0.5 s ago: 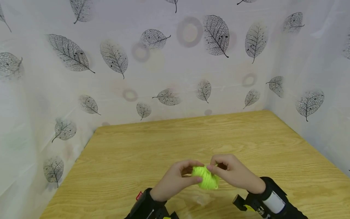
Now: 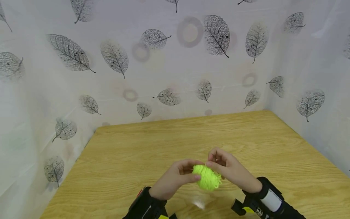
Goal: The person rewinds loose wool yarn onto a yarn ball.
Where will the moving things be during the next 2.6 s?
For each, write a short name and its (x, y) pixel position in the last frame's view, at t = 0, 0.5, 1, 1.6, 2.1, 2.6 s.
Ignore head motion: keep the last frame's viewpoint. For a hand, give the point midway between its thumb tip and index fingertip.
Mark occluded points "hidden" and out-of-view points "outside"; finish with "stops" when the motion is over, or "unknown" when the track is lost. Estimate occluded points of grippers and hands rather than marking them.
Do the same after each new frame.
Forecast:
neon yellow yarn ball: (207, 177) (205, 174) (201, 162) (200, 160) (196, 167) (196, 174)
left hand: (203, 171) (201, 167) (194, 158) (193, 159) (193, 167) (193, 175)
right hand: (208, 163) (208, 161) (200, 165) (203, 162) (198, 167) (198, 171)

